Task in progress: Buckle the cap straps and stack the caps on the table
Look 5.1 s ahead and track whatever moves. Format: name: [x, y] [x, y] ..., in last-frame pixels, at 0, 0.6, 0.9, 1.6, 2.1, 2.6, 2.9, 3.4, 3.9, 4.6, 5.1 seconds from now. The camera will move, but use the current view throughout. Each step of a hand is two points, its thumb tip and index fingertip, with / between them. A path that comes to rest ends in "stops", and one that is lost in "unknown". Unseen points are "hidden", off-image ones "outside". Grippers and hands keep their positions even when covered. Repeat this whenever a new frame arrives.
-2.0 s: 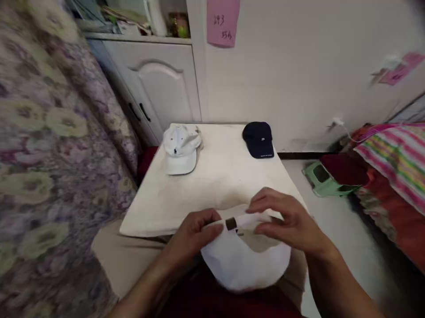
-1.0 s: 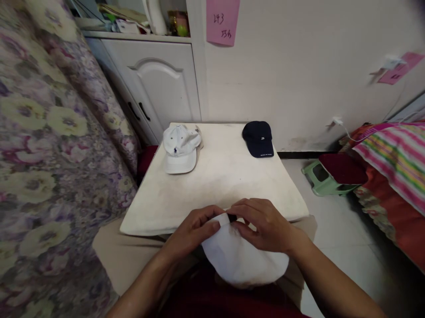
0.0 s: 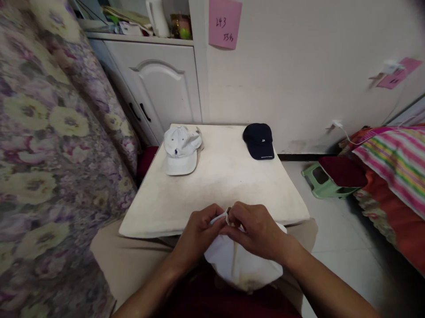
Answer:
white CK baseball cap: [242, 260] [242, 251] [241, 251] [241, 254] [240, 246] [239, 241] [235, 223] [230, 212] [223, 205] [228, 203] [170, 88]
left hand: [229, 219]/[226, 227] [227, 215]/[227, 221] [230, 221]/[229, 224] [226, 227]/[223, 230] [213, 215]/[214, 218] [207, 198]/[209, 200] [201, 206]/[211, 196] [198, 200]/[200, 196] [197, 183]/[203, 178] [216, 219]/[218, 204] [162, 119]/[155, 100]
right hand: [223, 228]/[234, 226] [240, 208]/[243, 220] [237, 212]/[244, 220] [237, 216]/[240, 220] [283, 207]/[262, 197] [278, 220]/[266, 218] [270, 194]/[260, 191] [258, 177]/[254, 174] [246, 194]/[239, 189] [248, 192]/[244, 190] [238, 199]/[234, 197]

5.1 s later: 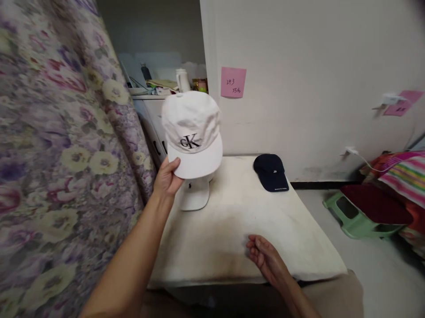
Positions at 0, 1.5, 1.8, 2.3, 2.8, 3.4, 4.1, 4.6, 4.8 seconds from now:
white CK baseball cap: [192, 134] [191, 181] stops
navy baseball cap: [271, 172] [271, 172] [271, 172] [271, 172] [270, 169] [240, 216] [241, 262] [258, 303] outside
left hand: [184, 161]/[179, 145] [189, 198]/[173, 190] [202, 204]/[184, 189] [203, 207]/[180, 192] [195, 207]/[177, 196] [197, 223]/[193, 218] [212, 233]/[214, 228] [223, 259]/[224, 264] [229, 274]/[228, 281]
right hand: [256, 241]/[252, 238] [254, 243]/[250, 241] [254, 243]/[250, 241] [275, 211]/[274, 209] [280, 183]/[277, 183] [256, 248]/[255, 246] [265, 271]/[262, 257] unknown

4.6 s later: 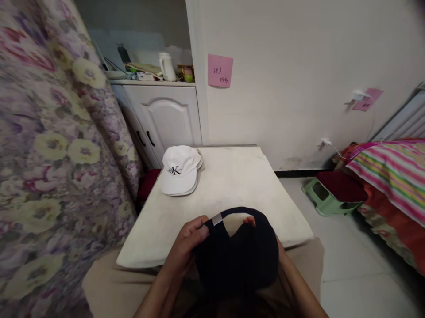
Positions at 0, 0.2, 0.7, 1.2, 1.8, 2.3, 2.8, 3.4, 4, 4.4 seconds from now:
navy baseball cap: [237, 254] [241, 267] [242, 277] [240, 281] [242, 258] [240, 267] [240, 266] [244, 269] [245, 267] [242, 270]
left hand: [210, 227]/[211, 233] [214, 237]/[214, 245] [218, 245]/[216, 253] [218, 260]/[216, 266] [229, 246]/[226, 253] [230, 247]/[230, 253] [226, 252]/[230, 246] [233, 254]/[231, 238] [232, 251]/[231, 234] [229, 243]/[224, 230]

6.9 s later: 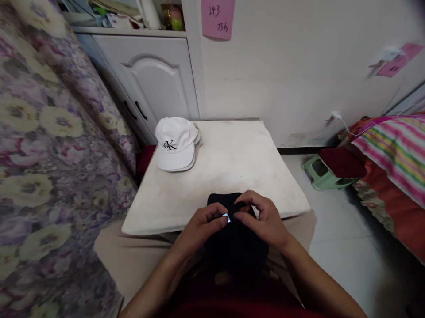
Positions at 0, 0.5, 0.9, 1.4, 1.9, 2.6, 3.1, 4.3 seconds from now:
navy baseball cap: [236, 240] [238, 241] [239, 233] [239, 232] [238, 224] [229, 210] [232, 212] [227, 224]
left hand: [230, 219]/[228, 221] [230, 222]/[228, 226] [224, 222]/[225, 225] [225, 271]/[233, 235] [216, 215]/[216, 214] [206, 185]/[205, 176] [210, 190]/[215, 189] [197, 242]/[203, 220]
right hand: [235, 213]/[235, 208] [233, 219]/[236, 220] [249, 199]/[252, 203] [263, 189]/[266, 194] [276, 176]/[271, 178] [256, 201]/[248, 198] [256, 193]/[253, 188] [265, 188]/[264, 182]

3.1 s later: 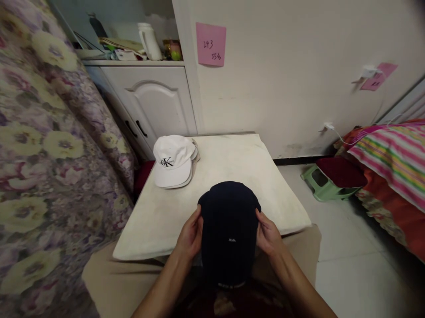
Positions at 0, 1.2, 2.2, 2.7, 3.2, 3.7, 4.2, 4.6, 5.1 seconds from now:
navy baseball cap: [229, 231] [225, 245] [162, 132] [168, 154] [169, 162] [170, 162] [172, 161] stops
left hand: [206, 208]/[212, 207] [192, 268]/[198, 243] [149, 151]/[147, 141] [155, 170]/[154, 161] [153, 177]/[156, 177] [160, 177]/[155, 174] [172, 171]/[157, 162] [177, 176]/[158, 168] [178, 179]/[157, 174]
right hand: [254, 211]/[250, 205] [264, 203]/[262, 197] [256, 209]/[256, 205] [256, 209]/[254, 206] stops

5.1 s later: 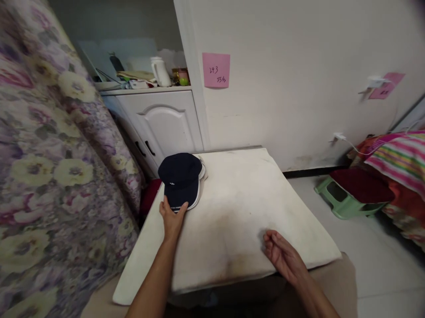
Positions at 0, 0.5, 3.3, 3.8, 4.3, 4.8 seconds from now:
left hand: [187, 201]/[166, 196] [202, 229]/[185, 214] unknown
right hand: [274, 238]/[270, 234] [254, 237]/[252, 235] [307, 229]/[315, 220] [307, 229]/[316, 220] [306, 229]/[314, 220] [299, 224]/[307, 215]

